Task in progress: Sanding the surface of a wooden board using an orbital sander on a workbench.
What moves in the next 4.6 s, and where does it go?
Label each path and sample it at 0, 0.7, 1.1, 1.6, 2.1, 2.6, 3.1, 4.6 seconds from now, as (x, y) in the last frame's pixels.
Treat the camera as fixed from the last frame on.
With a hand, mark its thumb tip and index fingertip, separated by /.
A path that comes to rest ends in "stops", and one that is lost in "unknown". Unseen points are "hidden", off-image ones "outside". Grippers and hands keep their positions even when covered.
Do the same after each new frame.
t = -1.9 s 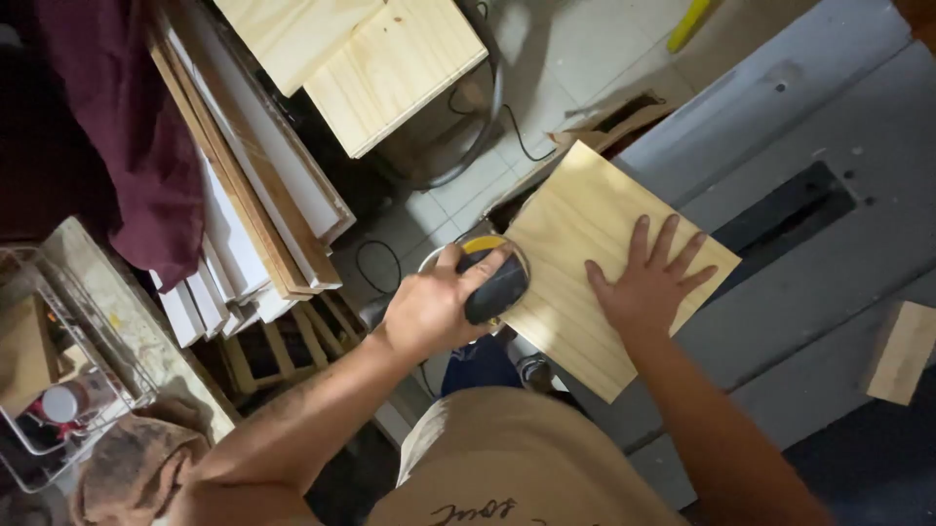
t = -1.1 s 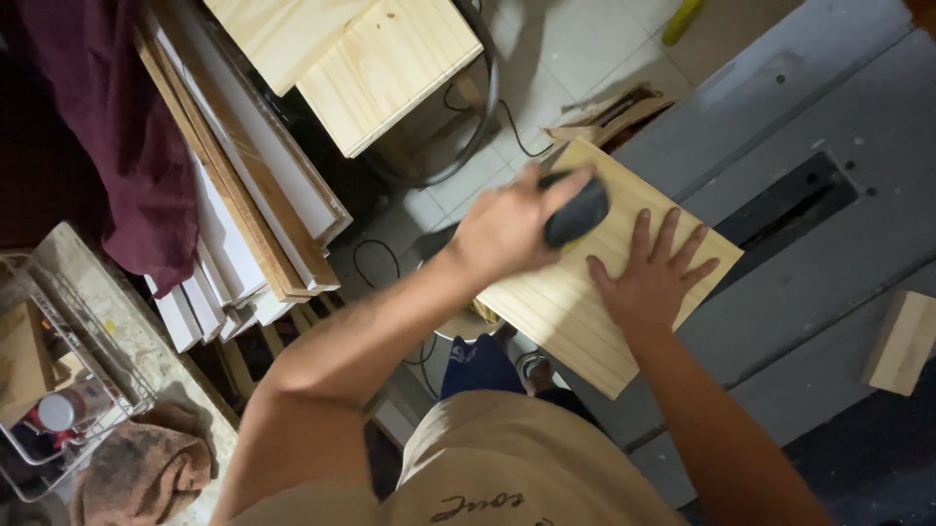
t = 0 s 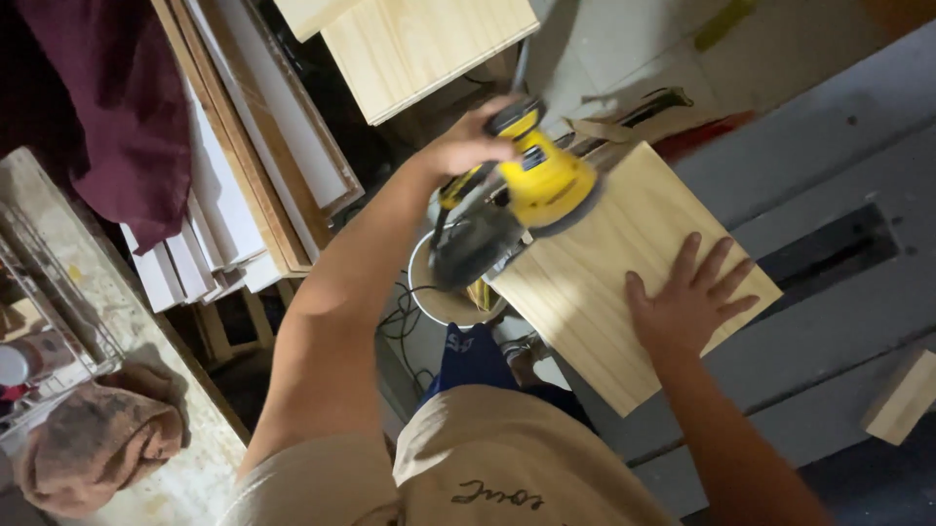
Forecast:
yellow and black orbital sander: (534, 175) (500, 198) (599, 131) (638, 143) (551, 252) (376, 299) (314, 347) (605, 185)
square pine board: (633, 278) (633, 274) (636, 279) (637, 284) (632, 280) (642, 266) (600, 266) (608, 296)
left hand: (521, 159)/(525, 102) (488, 177)/(487, 135) (583, 119)/(602, 35) (627, 165)/(674, 73) (527, 298)/(579, 216) (375, 341)/(362, 254) (315, 383)/(275, 307) (586, 215)/(629, 124)
right hand: (631, 274)/(699, 234) (627, 272)/(691, 234) (631, 275)/(698, 234) (630, 273)/(695, 236) (625, 275)/(684, 233) (635, 189)/(676, 149) (471, 268)/(480, 241) (615, 270)/(675, 231)

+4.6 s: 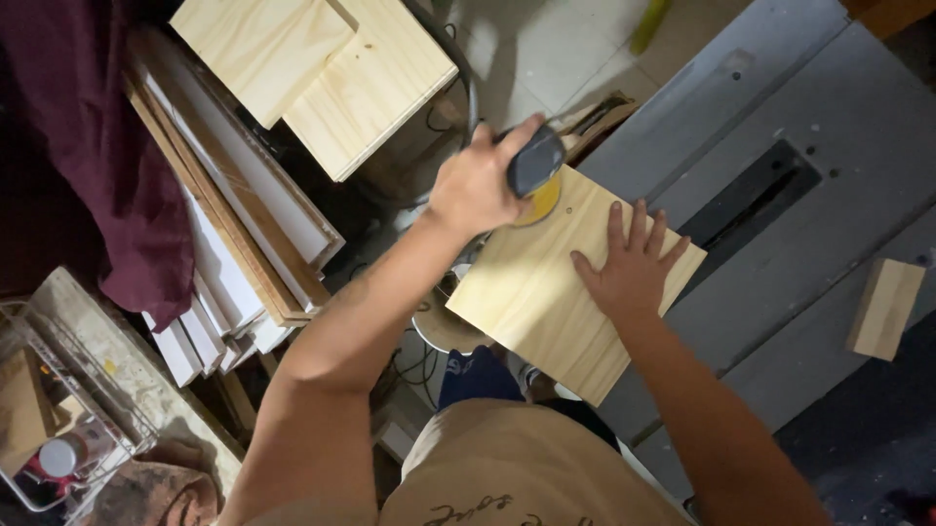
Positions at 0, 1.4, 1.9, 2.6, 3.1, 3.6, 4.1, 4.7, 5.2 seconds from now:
yellow and black orbital sander: (532, 175) (507, 180) (496, 164) (504, 153) (492, 171) (504, 179) (462, 236) (425, 272) (423, 282)
left hand: (525, 206)/(536, 120) (504, 196)/(504, 114) (487, 162)/(481, 95) (492, 152)/(490, 82) (480, 162)/(476, 111) (486, 160)/(482, 130) (439, 214)/(436, 186) (403, 258)/(406, 222) (415, 287)/(390, 227)
right hand: (575, 253)/(618, 205) (587, 254)/(629, 204) (587, 256)/(631, 205) (592, 255)/(634, 205) (593, 256)/(637, 203) (594, 251)/(639, 201) (585, 248)/(633, 200) (578, 248)/(629, 199) (576, 248)/(627, 198)

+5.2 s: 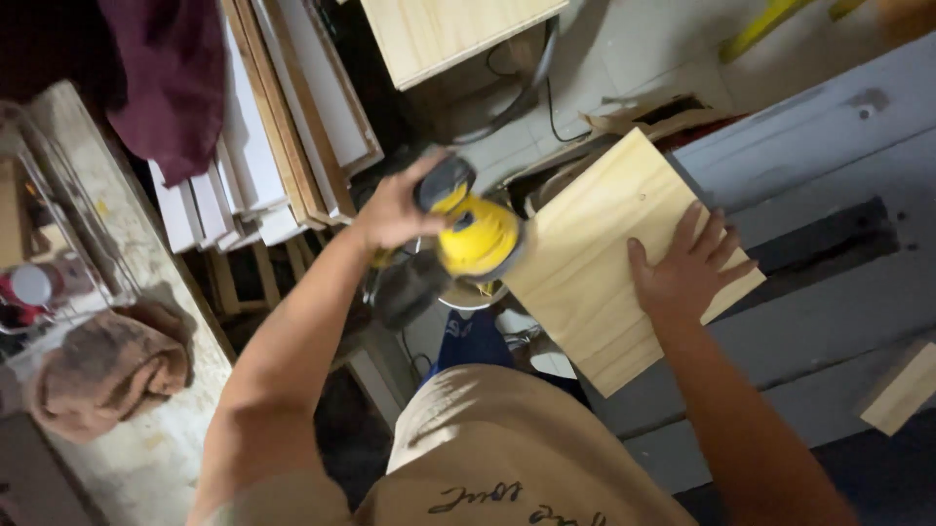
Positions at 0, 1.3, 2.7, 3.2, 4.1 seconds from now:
yellow and black orbital sander: (465, 222) (564, 205) (697, 183) (682, 189) (691, 183)
left hand: (457, 224)/(448, 152) (547, 245)/(574, 153) (678, 215)/(721, 124) (663, 210)/(709, 120) (677, 206)/(719, 113)
right hand: (629, 237)/(700, 203) (624, 235)/(685, 199) (630, 321)/(695, 300) (622, 321)/(687, 295) (616, 323)/(681, 296)

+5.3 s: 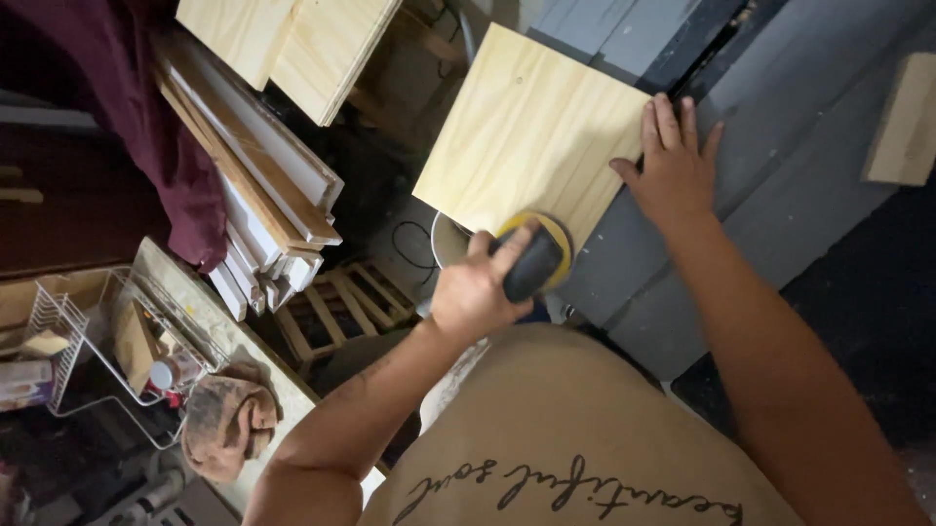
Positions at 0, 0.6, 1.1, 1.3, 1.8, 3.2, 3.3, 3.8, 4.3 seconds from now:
yellow and black orbital sander: (532, 257) (400, 174) (445, 237) (447, 259) (396, 132) (390, 219) (369, 217) (297, 248) (305, 239)
square pine board: (529, 146) (543, 155) (548, 161) (561, 158) (545, 147) (548, 138) (547, 108) (507, 70) (553, 139)
left hand: (529, 306)/(528, 223) (426, 200)/(361, 136) (463, 286)/(435, 218) (466, 302)/(438, 237) (416, 164)/(365, 90) (410, 252)/(364, 188) (384, 251)/(334, 188) (312, 277)/(252, 239) (324, 267)/(259, 222)
right hand: (612, 162)/(649, 103) (589, 181)/(662, 116) (593, 187)/(634, 123) (596, 202)/(647, 143) (549, 199)/(569, 139) (629, 128)/(668, 113) (652, 73)/(668, 53) (582, 94)/(579, 86) (535, 256)/(541, 228)

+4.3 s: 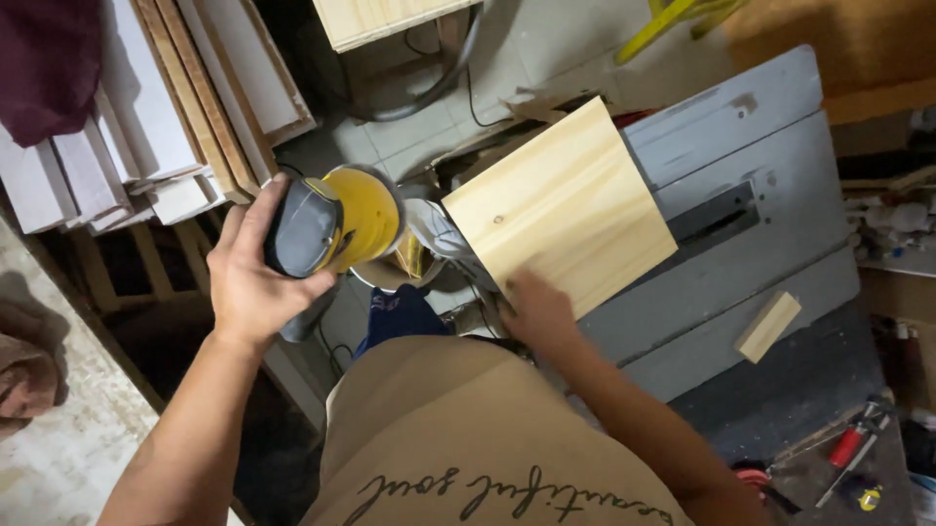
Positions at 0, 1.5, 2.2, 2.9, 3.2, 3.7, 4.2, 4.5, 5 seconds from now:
yellow and black orbital sander: (332, 224) (505, 201) (470, 290) (535, 168) (582, 153) (690, 216) (681, 223) (664, 289) (607, 351)
square pine board: (560, 216) (591, 260) (593, 261) (595, 267) (598, 269) (600, 277) stops
left hand: (335, 265)/(280, 174) (490, 229)/(514, 151) (456, 332)/(463, 249) (532, 194)/(540, 109) (579, 178)/(597, 88) (681, 238)/(725, 167) (664, 242)/(719, 173) (633, 308)/(698, 255) (575, 381)/(633, 325)
right hand: (499, 308)/(510, 283) (570, 271)/(625, 247) (563, 267)/(628, 249) (566, 277)/(623, 251) (579, 304)/(628, 282) (574, 313)/(620, 294) (551, 342)/(616, 312) (567, 360)/(631, 334) (635, 320)/(644, 302)

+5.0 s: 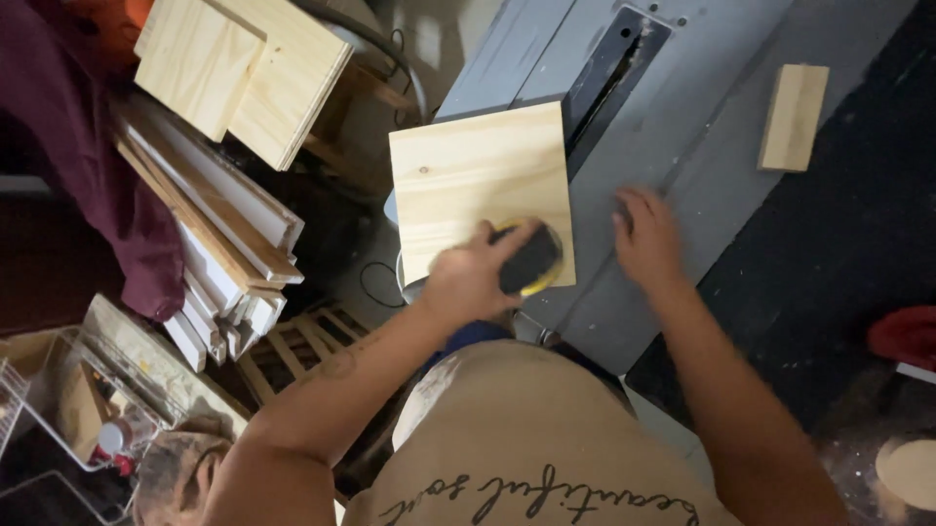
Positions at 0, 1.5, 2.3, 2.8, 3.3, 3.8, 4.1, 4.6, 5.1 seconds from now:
yellow and black orbital sander: (526, 257) (423, 280) (387, 128) (374, 232) (373, 204) (394, 96) (384, 161) (368, 245) (394, 110)
square pine board: (483, 200) (487, 201) (468, 189) (462, 186) (464, 185) (464, 179) (460, 178) (464, 176) (472, 175)
left hand: (516, 301)/(533, 220) (424, 312)/(399, 246) (392, 142)/(350, 76) (378, 253)/(347, 196) (378, 221)/(347, 165) (398, 108)/(360, 36) (388, 178)/(355, 113) (371, 270)/(345, 209) (389, 127)/(355, 53)
right hand: (614, 215)/(615, 192) (568, 195)/(559, 149) (517, 221)/(543, 159) (515, 222)/(550, 158) (518, 219)/(551, 160) (522, 215)/(551, 157) (514, 213)/(551, 154) (513, 213)/(552, 154) (522, 212)/(556, 155)

